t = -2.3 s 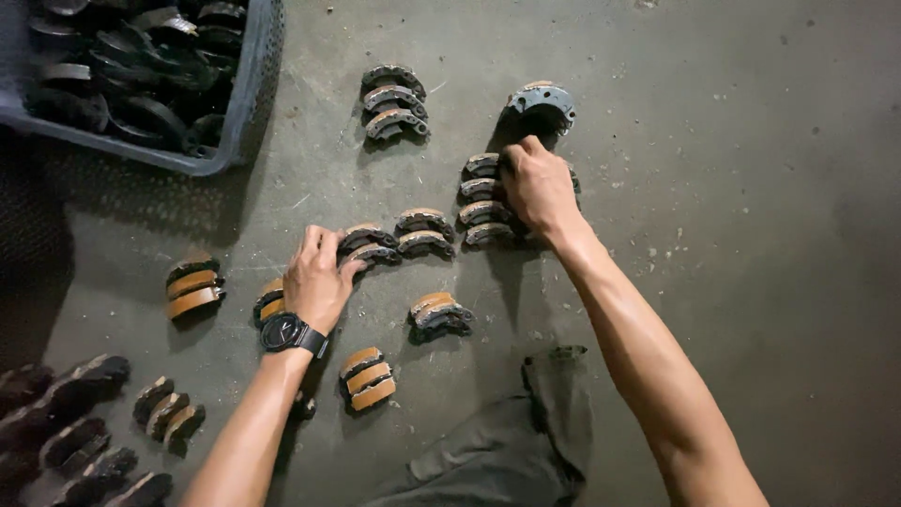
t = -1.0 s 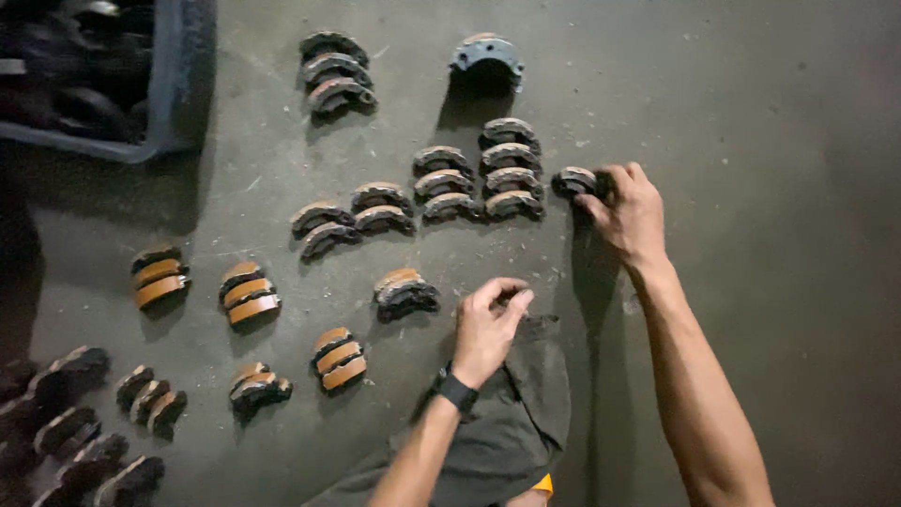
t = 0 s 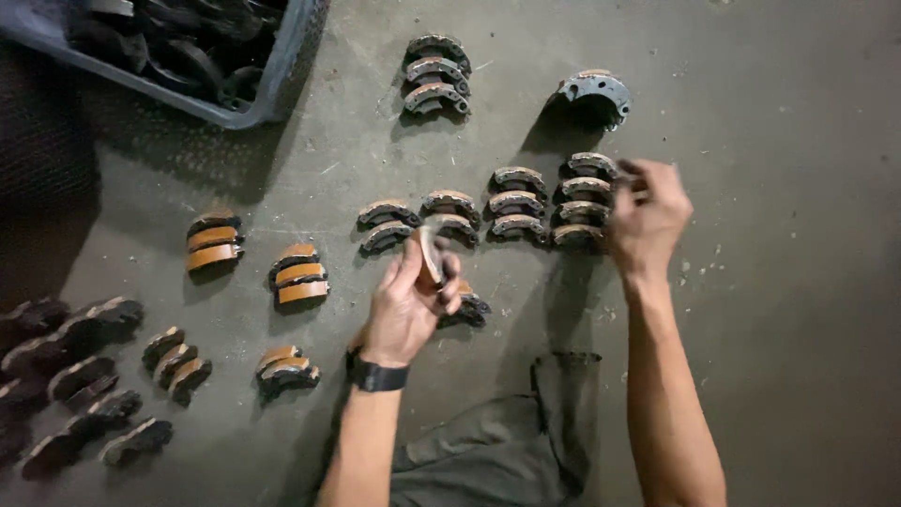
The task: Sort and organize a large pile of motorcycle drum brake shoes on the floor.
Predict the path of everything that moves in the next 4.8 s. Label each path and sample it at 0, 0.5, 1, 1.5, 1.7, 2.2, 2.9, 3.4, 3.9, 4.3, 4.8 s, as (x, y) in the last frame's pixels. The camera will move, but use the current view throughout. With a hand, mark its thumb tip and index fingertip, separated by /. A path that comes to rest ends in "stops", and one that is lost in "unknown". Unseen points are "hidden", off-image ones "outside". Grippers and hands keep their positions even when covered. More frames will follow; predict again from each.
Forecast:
curved brake shoe with tan lining: (431, 253) (421, 197) (392, 283) (405, 288) (389, 292) (388, 323) (401, 311) (407, 269) (414, 294) (427, 305) (423, 283)
curved brake shoe with tan lining: (584, 189) (584, 189) (588, 173) (456, 306) (439, 313) (446, 326) (563, 276) (563, 276) (563, 276) (563, 276) (549, 272)
curved brake shoe with tan lining: (591, 165) (591, 165) (591, 165) (591, 165) (591, 165) (591, 165) (591, 165) (501, 265) (470, 318) (573, 252) (564, 253)
left hand: (408, 243)/(445, 248) (431, 196)/(439, 206) (378, 248)/(416, 286) (422, 293)/(448, 306) (407, 300)/(430, 308) (370, 265)/(431, 322) (386, 257)/(434, 335) (427, 274)/(444, 270) (442, 320)/(453, 308) (455, 321)/(466, 314) (446, 295)/(455, 294)
right hand: (610, 186)/(613, 170) (629, 191)/(632, 178) (612, 182)/(622, 171) (479, 315)/(481, 293) (464, 327)/(468, 304) (459, 348)/(457, 314) (621, 204)/(628, 187) (534, 276)/(540, 255) (495, 339)/(497, 307) (590, 266)/(598, 247) (562, 296)/(546, 249)

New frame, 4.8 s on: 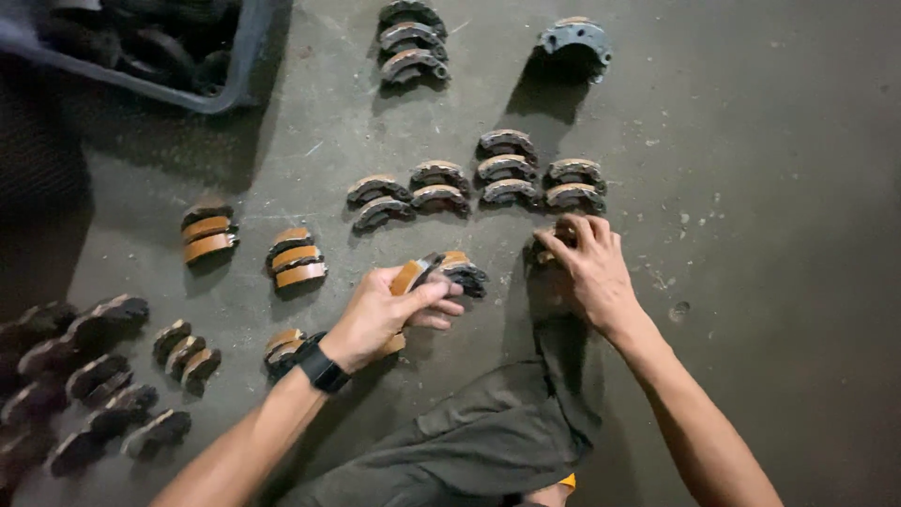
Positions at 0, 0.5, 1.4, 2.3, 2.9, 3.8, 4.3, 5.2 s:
curved brake shoe with tan lining: (414, 275) (336, 255) (289, 257) (338, 279) (344, 305) (330, 287) (376, 227) (375, 244)
curved brake shoe with tan lining: (546, 253) (586, 260) (607, 266) stops
curved brake shoe with tan lining: (562, 232) (587, 239) (608, 243) stops
curved brake shoe with tan lining: (439, 175) (439, 175) (439, 175) (422, 183) (345, 273) (342, 295) (406, 222) (399, 257)
left hand: (436, 284)/(448, 283) (321, 225)/(358, 250) (272, 227)/(319, 247) (283, 227)/(366, 286) (287, 241)/(380, 304) (327, 251)/(370, 278) (391, 226)/(403, 215) (401, 251)/(412, 246)
right hand: (564, 276)/(542, 230) (572, 268)/(577, 225) (464, 246)/(457, 235) (437, 193)/(441, 177) (377, 272)/(366, 254) (370, 294)/(348, 272) (397, 261)/(408, 222) (410, 290)/(427, 247)

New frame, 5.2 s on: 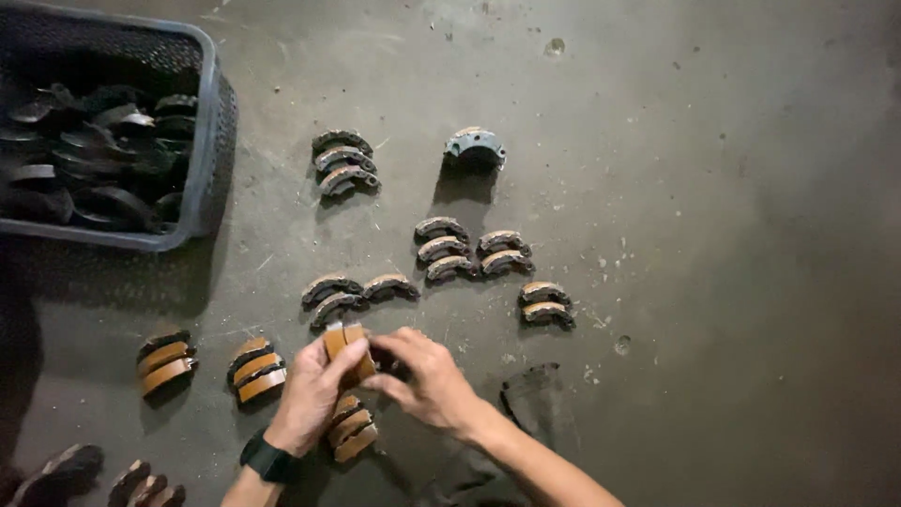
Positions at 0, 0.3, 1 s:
curved brake shoe with tan lining: (335, 345) (300, 354) (305, 388)
curved brake shoe with tan lining: (359, 352) (325, 359) (324, 383)
left hand: (360, 346)/(369, 340) (321, 349)/(334, 350) (310, 365)/(341, 372)
right hand: (373, 380)/(382, 338) (489, 330)/(487, 316) (501, 253)/(500, 237)

